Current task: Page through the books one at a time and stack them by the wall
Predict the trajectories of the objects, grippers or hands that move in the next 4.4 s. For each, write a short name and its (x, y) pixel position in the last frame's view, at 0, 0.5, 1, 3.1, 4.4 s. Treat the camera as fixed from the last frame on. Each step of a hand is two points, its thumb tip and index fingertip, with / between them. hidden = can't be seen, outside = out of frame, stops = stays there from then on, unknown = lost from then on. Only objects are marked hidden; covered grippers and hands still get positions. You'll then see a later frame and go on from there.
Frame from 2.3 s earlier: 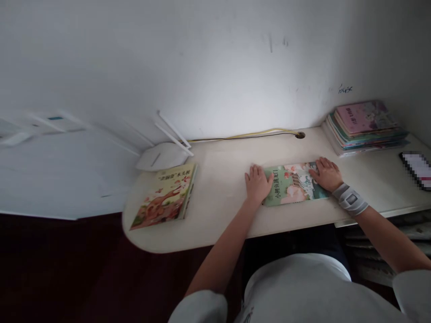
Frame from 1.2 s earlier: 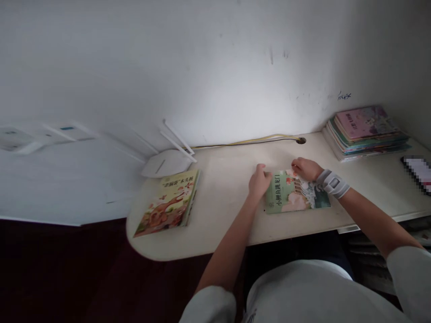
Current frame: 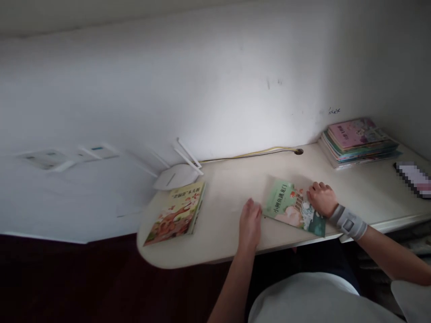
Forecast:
green picture book: (294, 205) (298, 216) (301, 212) (352, 128) (348, 132)
left hand: (256, 207)/(253, 200) (294, 222)/(291, 213) (281, 196)/(299, 200) (322, 138)/(322, 133) (258, 193)/(265, 191)
right hand: (309, 193)/(312, 193) (317, 201)/(318, 204) (313, 205)/(305, 215) (370, 131)/(374, 128) unknown

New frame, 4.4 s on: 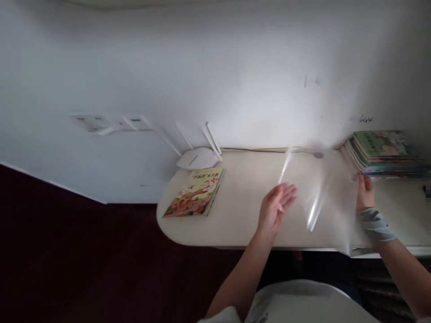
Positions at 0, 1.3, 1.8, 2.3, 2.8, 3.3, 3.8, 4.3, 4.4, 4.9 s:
yellow picture book: (194, 192) (194, 192) (194, 192) (238, 189) (284, 185) (285, 194) (287, 192) (301, 192) (300, 191) (291, 192)
clear plastic book cover: (319, 196) (306, 196) (301, 196) stops
left hand: (282, 188)/(288, 187) (304, 203)/(299, 186) (222, 185)/(210, 179) unknown

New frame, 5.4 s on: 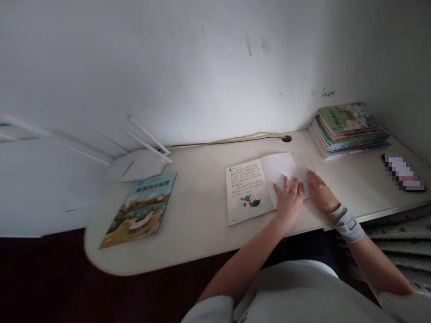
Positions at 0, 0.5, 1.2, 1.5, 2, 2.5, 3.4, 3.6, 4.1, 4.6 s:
yellow picture book: (265, 186) (270, 190) (271, 190) (273, 190) (276, 185) (277, 186) (282, 190) (282, 191) (281, 188) (277, 185)
left hand: (298, 195)/(303, 185) (302, 202)/(307, 190) (300, 204)/(306, 196) (303, 205)/(308, 196) (278, 198)/(272, 176) (241, 193)/(231, 177) (242, 196)/(244, 187) (241, 196)/(243, 187) (242, 197)/(244, 188) (241, 209)/(244, 195)
right hand: (310, 183)/(305, 174) (308, 183)/(306, 172) (309, 184)/(306, 174) (308, 184)/(306, 175) (305, 184)/(305, 169) (250, 208)/(246, 184) (276, 193)/(278, 174) (275, 193)/(277, 175) (275, 190)/(280, 172) (272, 216)/(271, 201)

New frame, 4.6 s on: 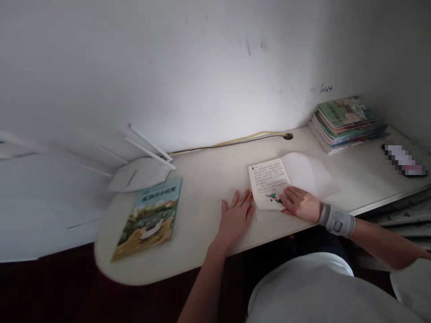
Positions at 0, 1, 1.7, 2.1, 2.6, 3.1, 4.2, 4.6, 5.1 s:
yellow picture book: (284, 181) (288, 194) (291, 185) (292, 183) (292, 183) (295, 183) (303, 174) (306, 172) (319, 166)
clear plastic book cover: (279, 188) (275, 189) (291, 180) (291, 179) (291, 179) (295, 183) (276, 189) (277, 187) (287, 187)
left hand: (252, 207)/(252, 194) (250, 203)/(251, 196) (263, 172)/(262, 171) (263, 167)/(257, 175) (266, 170)/(258, 181) (265, 178)/(266, 179) (256, 197)/(254, 186) (295, 221)/(284, 203) (293, 234)/(295, 218)
right hand: (283, 212)/(280, 197) (321, 205)/(310, 203) (311, 169)/(307, 165) (309, 167)/(308, 164) (308, 169)/(306, 166) (320, 163)/(316, 151) unknown

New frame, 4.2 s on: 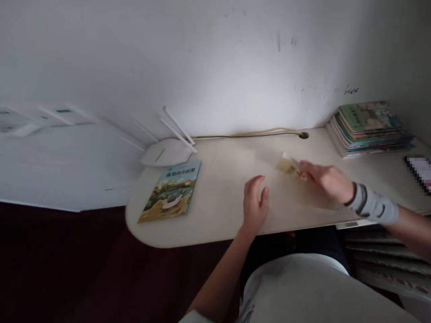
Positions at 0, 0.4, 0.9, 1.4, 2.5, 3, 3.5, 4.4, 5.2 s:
yellow picture book: (314, 175) (317, 173) (332, 169) (327, 176) (325, 179) (322, 175) stops
clear plastic book cover: (286, 184) (287, 182) (296, 185) (287, 188) (296, 185) (298, 182) (298, 183) (297, 182) (294, 184)
left hand: (267, 189)/(266, 177) (301, 218)/(292, 200) (297, 231)/(301, 216) (279, 233)/(286, 221) (312, 202)/(306, 181) (311, 205)/(308, 181) (312, 206)/(308, 179) (305, 206)/(308, 187) (312, 215)/(304, 183)

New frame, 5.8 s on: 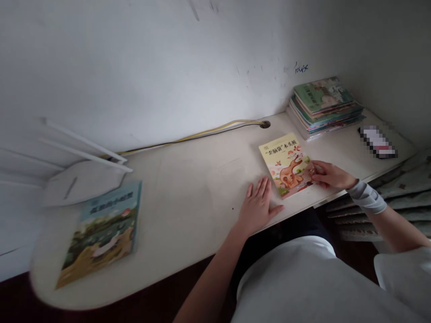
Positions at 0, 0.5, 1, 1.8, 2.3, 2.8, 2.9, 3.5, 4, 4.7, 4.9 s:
yellow picture book: (288, 165) (292, 167) (255, 173) (270, 181) (269, 179) (268, 182) (268, 180) (270, 182) (270, 175) (297, 168) (298, 168)
right hand: (312, 176)/(306, 165) (314, 163)/(313, 166) (269, 184)/(259, 176) (290, 200)/(285, 185) (291, 204)/(287, 187) (296, 198)/(289, 191) (295, 198)/(289, 191) (301, 198)/(293, 191) (297, 199)/(291, 186) (276, 192)/(271, 175) (280, 182)/(276, 168)

